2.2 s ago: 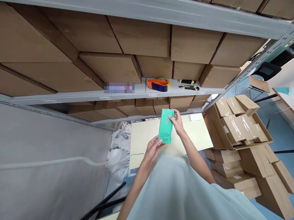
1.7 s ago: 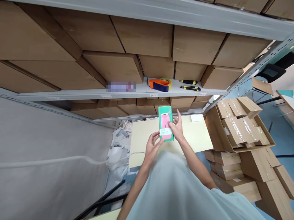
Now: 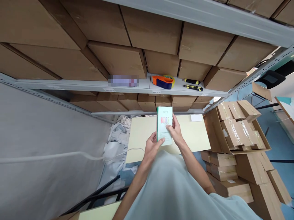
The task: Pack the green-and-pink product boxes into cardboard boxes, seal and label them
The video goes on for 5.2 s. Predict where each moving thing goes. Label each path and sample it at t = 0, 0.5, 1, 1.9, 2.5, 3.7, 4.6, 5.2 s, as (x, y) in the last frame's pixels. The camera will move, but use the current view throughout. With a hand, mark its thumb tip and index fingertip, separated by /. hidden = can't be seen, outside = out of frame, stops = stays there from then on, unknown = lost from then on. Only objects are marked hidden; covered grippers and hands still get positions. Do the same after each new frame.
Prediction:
green-and-pink product box: (164, 125) (165, 128) (163, 126) (165, 126) (167, 130) (165, 124) (156, 120) (163, 134)
left hand: (165, 137)/(161, 132) (164, 139)/(161, 132) (166, 139)/(158, 132) (167, 140)/(157, 133) (166, 143)/(163, 135) (166, 138)/(157, 130) (154, 128)/(157, 126) (148, 124)/(150, 124)
right hand: (165, 125)/(169, 112) (165, 128)/(168, 115) (163, 130)/(170, 116) (165, 130)/(176, 115) (169, 129)/(174, 115) (164, 128)/(176, 111) (157, 132)/(158, 115) (162, 152)/(166, 142)

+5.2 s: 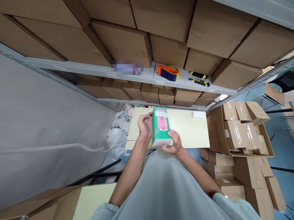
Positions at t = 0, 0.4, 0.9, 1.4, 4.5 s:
green-and-pink product box: (161, 127) (164, 123) (155, 128) (141, 119) (137, 118)
left hand: (147, 115)/(149, 115) (150, 132)/(147, 124) (150, 136)/(147, 128) (134, 132)/(134, 128) unknown
right hand: (159, 145)/(163, 135) (176, 120)/(177, 120) (164, 126)/(163, 127) (139, 109)/(141, 108) outside

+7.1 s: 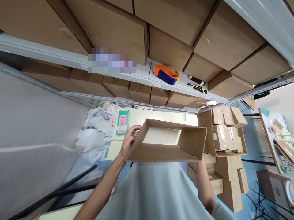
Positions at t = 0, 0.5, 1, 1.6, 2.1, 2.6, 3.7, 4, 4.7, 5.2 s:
long brown cardboard box: (166, 141) (169, 139) (172, 138) (174, 137) (174, 137) (175, 137) (175, 138) (175, 137) (172, 141) (170, 147)

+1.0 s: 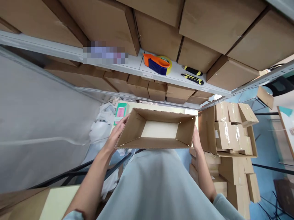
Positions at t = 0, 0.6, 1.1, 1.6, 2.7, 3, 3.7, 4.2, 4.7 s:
long brown cardboard box: (157, 129) (161, 129) (161, 129) (160, 128) (158, 128) (159, 128) (153, 131) (147, 136) (147, 136)
left hand: (125, 122)/(132, 117) (145, 128)/(137, 111) (134, 127)/(134, 115) (130, 145)/(136, 123) (137, 126)/(136, 122) (139, 126)/(137, 122) (135, 125)/(137, 119) (144, 77)/(148, 76) (133, 96)/(140, 95)
right hand: (194, 127)/(191, 121) (183, 131)/(187, 120) (187, 133)/(190, 125) (188, 143)/(189, 131) (187, 131)/(190, 128) stops

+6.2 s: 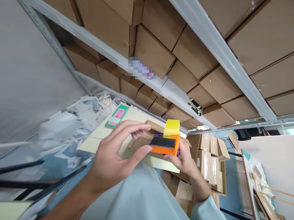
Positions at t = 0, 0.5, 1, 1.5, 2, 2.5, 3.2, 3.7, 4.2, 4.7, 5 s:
long brown cardboard box: (152, 136) (152, 136) (152, 136) (152, 136) (152, 136) (149, 134) (163, 138) (168, 142) (161, 142) (159, 142) (158, 141)
orange-and-blue tape dispenser: (166, 139) (168, 152) (176, 166) (190, 144) (177, 144) (174, 144) (172, 146) (197, 156) (202, 160) (201, 159) (194, 158)
left hand: (151, 143)/(154, 132) (153, 152)/(156, 159) (131, 143)/(129, 148) (135, 131)/(133, 136) (131, 128)/(128, 132) (138, 130)/(137, 133) (146, 130)/(144, 127) (146, 130)/(141, 127) (143, 133)/(138, 127) (143, 133)/(139, 126) (144, 133)/(141, 127)
right hand: (163, 155)/(166, 151) (169, 159)/(169, 160) (174, 180)/(182, 177) (187, 148)/(189, 151) (175, 146)/(178, 150) (171, 144)/(176, 148) (172, 147)/(177, 154) (202, 158)/(204, 164) (208, 162)/(209, 166) (207, 162)/(207, 165) (195, 161)/(200, 166)

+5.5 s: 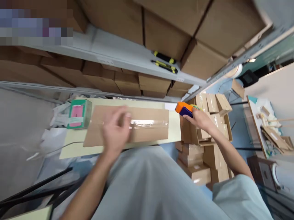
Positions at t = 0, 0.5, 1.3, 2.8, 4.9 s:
long brown cardboard box: (131, 126) (131, 126) (131, 126) (131, 126) (124, 127)
orange-and-blue tape dispenser: (186, 110) (141, 62) (126, 51) stops
left hand: (128, 117)/(129, 109) (138, 82)/(134, 65) (91, 101)/(88, 89) (160, 131)/(161, 118) (90, 117)/(101, 122)
right hand: (184, 116)/(189, 115) (140, 73)/(141, 69) (136, 63)/(143, 54) (168, 124)/(172, 114) unknown

